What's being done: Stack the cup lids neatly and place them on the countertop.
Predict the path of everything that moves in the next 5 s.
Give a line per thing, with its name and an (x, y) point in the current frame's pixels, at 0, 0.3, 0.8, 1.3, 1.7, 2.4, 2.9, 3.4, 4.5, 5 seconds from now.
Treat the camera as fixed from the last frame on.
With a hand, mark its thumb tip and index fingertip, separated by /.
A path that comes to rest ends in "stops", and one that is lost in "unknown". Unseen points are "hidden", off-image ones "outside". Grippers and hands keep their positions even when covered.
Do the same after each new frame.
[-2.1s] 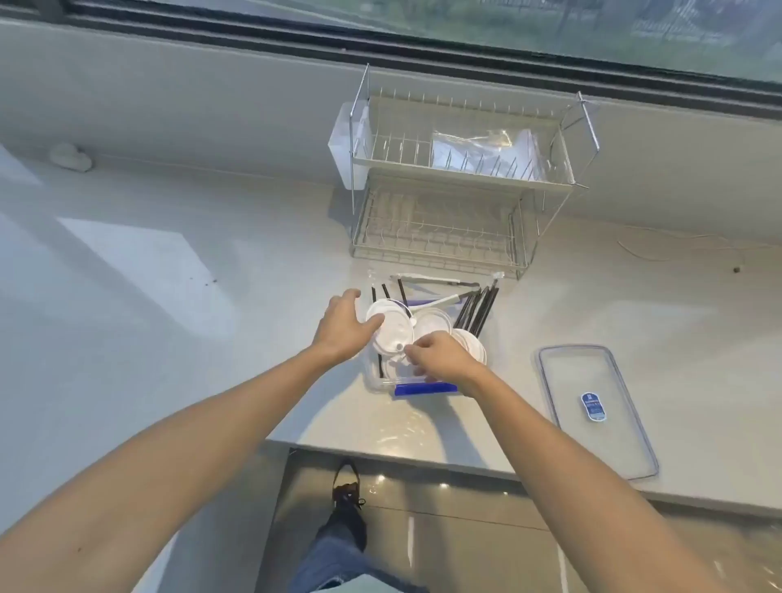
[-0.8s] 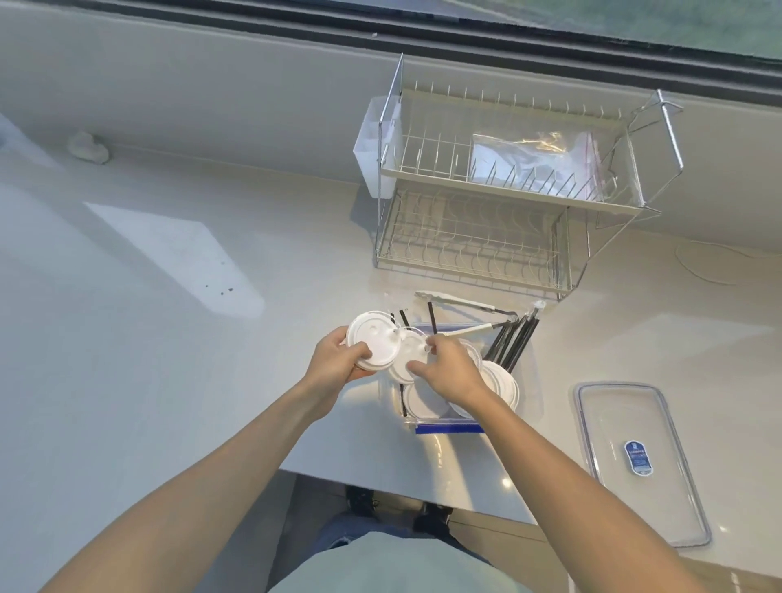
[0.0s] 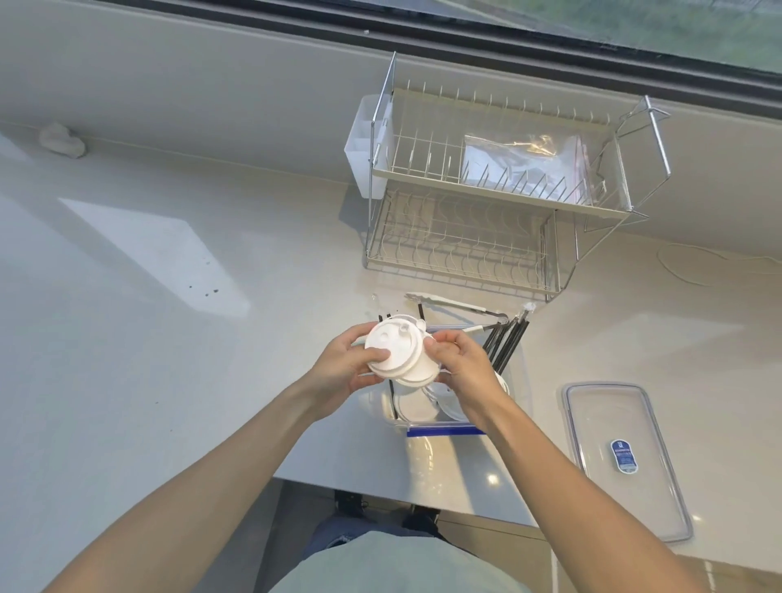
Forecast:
white cup lid: (393, 346) (415, 353) (408, 364) (367, 356) (309, 390) (316, 399) stops
white cup lid: (449, 367) (449, 367) (449, 367) (449, 367) (449, 367) (431, 368) (456, 360) (459, 373) (465, 369) (451, 359)
left hand: (390, 354)/(390, 330) (420, 359)/(404, 329) (414, 352)/(405, 342) (361, 340)/(370, 338) (295, 378)/(297, 382) (400, 358)/(402, 349) (438, 377)/(444, 358) (434, 391)/(413, 405) (448, 369)/(453, 361) (420, 350)/(419, 344)
right hand: (425, 342)/(430, 343) (439, 330)/(430, 327) (420, 352)/(426, 331) (382, 342)/(386, 348) (327, 393)/(326, 389) (450, 382)/(437, 360) (477, 373)/(474, 361) (481, 390)/(472, 377) (453, 415)/(450, 402) (462, 370)/(463, 349)

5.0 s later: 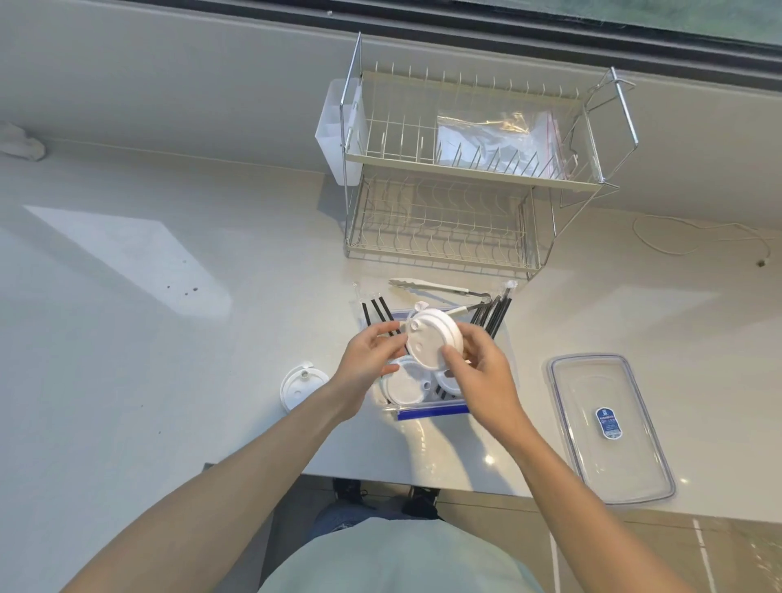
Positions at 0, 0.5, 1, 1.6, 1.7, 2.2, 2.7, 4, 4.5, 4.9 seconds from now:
white cup lid: (434, 339) (313, 353) (304, 391) (302, 384) (303, 381) (312, 390) stops
white cup lid: (451, 379) (451, 379) (451, 379) (451, 379) (451, 379) (451, 379) (456, 368) (430, 332) (367, 332) (363, 332)
white cup lid: (407, 381) (407, 381) (407, 381) (407, 381) (407, 381) (407, 381) (407, 381) (407, 381) (396, 380) (428, 342)
left hand: (404, 333)/(403, 327) (296, 351)/(291, 353) (288, 388)/(285, 384) (288, 375)/(285, 373) (289, 375)/(288, 373) (324, 341)/(325, 337) (444, 378)/(445, 355) (423, 317)/(431, 324) (361, 332)/(357, 326) (358, 338)/(361, 329)
right hand: (446, 348)/(445, 328) (332, 344)/(339, 345) (326, 388)/(331, 390) (327, 372)/(331, 377) (329, 371)/(334, 377) (360, 350)/(364, 348) (458, 371)/(475, 370) (447, 320)/(449, 317) (407, 382)/(419, 372) (432, 326)/(416, 314)

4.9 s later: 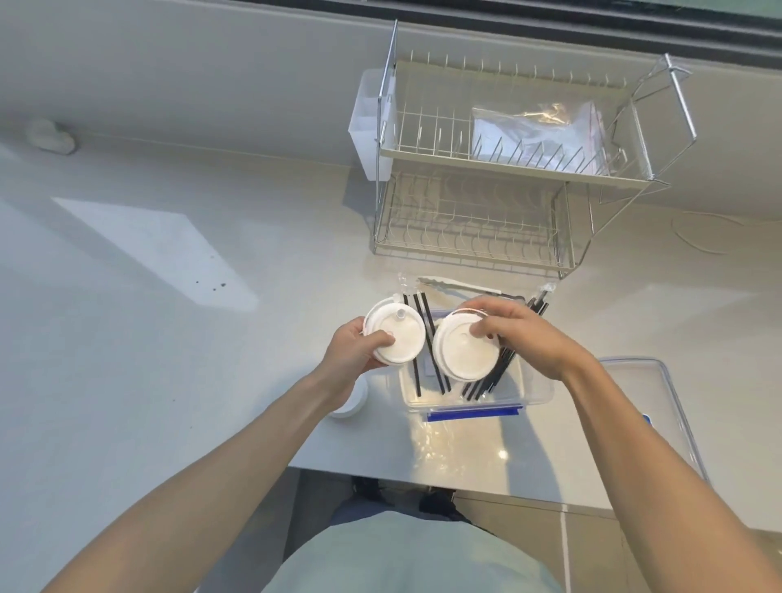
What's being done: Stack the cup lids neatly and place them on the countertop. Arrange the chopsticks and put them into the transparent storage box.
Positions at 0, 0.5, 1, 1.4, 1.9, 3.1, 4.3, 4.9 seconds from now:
white cup lid: (466, 346) (412, 343) (379, 350) (333, 361) (333, 385) (346, 391) stops
bunch of black chopsticks: (502, 356) (502, 356) (502, 356) (502, 356) (502, 356) (500, 342) (496, 342) (485, 333)
left hand: (391, 339)/(393, 330) (397, 326)/(413, 326) (364, 341)/(379, 331) (316, 354)/(327, 351) (323, 378)/(322, 370) (425, 341)/(418, 335) (475, 357)/(483, 351) (468, 370)/(481, 341)
right hand: (470, 329)/(453, 316) (412, 323)/(426, 300) (395, 343)/(400, 332) (357, 342)/(357, 348) (354, 385)/(362, 377) (489, 345)/(501, 348) (486, 346)/(484, 340) (471, 334)/(459, 333)

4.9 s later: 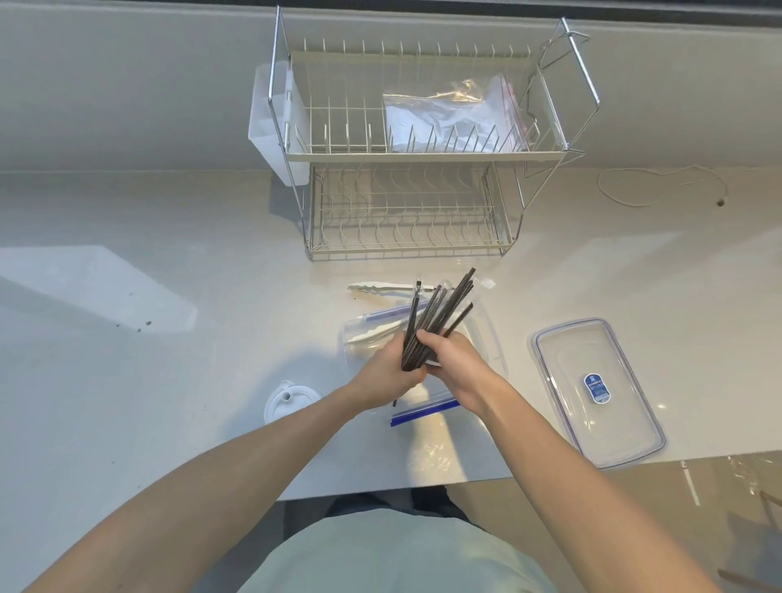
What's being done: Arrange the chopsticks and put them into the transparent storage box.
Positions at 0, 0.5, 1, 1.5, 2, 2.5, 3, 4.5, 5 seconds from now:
bunch of black chopsticks: (431, 329) (434, 333) (419, 353) (400, 286) (413, 291) (424, 337) (417, 361) (429, 378) (427, 377)
left hand: (421, 370)/(430, 337) (432, 369)/(436, 362) (452, 365)/(452, 357) (427, 265)/(413, 267) (443, 277)/(425, 289) (453, 345)/(438, 339) (435, 369)/(428, 356) (398, 394)/(399, 376) (394, 388)/(393, 368)
right hand: (418, 332)/(408, 332) (502, 254)/(494, 248) (459, 274)/(438, 275) (489, 314)/(440, 320) (475, 305)/(429, 311) (466, 257)/(440, 259) (455, 345)/(453, 333) (454, 361)/(446, 359) (459, 374)/(457, 373)

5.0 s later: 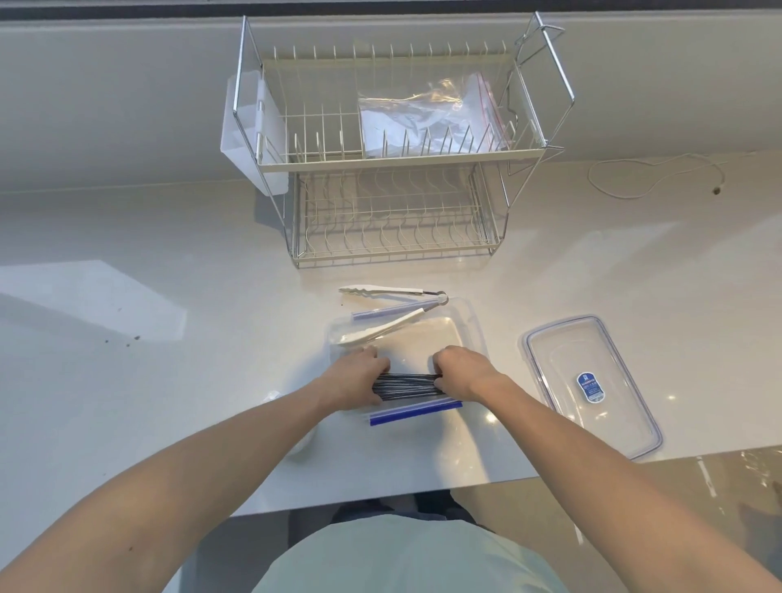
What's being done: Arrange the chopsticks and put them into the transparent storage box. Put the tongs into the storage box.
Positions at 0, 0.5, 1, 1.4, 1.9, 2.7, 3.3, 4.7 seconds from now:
white and metal tongs: (391, 309) (391, 309) (396, 308) (400, 303) (425, 334) (404, 346) (404, 355) (410, 356)
left hand: (383, 395)/(382, 374) (378, 396)/(377, 376) (387, 352)/(388, 339) (372, 336)/(373, 270) (399, 344)/(404, 306) (380, 395)/(379, 383) (388, 390)/(386, 369) (385, 368)/(385, 355)
right hand: (448, 379)/(446, 378) (442, 378)/(439, 379) (419, 321)/(431, 286) (430, 311)/(436, 295) (469, 358)/(478, 336) (447, 359)/(439, 337) (441, 369)/(436, 347) (471, 336)/(462, 348)

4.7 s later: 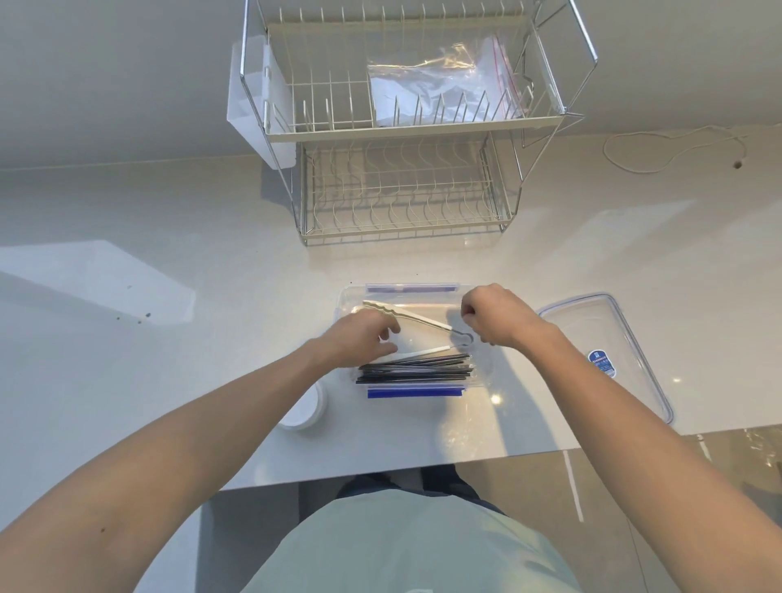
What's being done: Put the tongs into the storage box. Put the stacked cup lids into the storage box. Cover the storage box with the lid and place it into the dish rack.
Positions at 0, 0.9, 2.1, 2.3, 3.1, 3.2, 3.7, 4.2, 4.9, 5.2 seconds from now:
white cup lid: (302, 406) (286, 401) (331, 315) (370, 313) (375, 326) (376, 326) (377, 333) (374, 333) (380, 339) (382, 342)
left hand: (395, 344)/(395, 331) (281, 397)/(265, 381) (324, 321)/(321, 328) (364, 316)/(354, 326) (372, 343)/(361, 339) (374, 342)/(362, 338) (380, 341)/(366, 339) (379, 334)/(370, 339) (586, 317)/(561, 286) (575, 329)/(554, 305)
right hand: (482, 312)/(473, 324) (285, 372)/(291, 355) (354, 311)/(362, 309) (390, 308)/(391, 315) (392, 316)/(393, 318) (392, 317)/(394, 318) (393, 327)/(389, 321) (392, 323)/(400, 324) (626, 397)/(658, 396) (627, 430)/(636, 446)

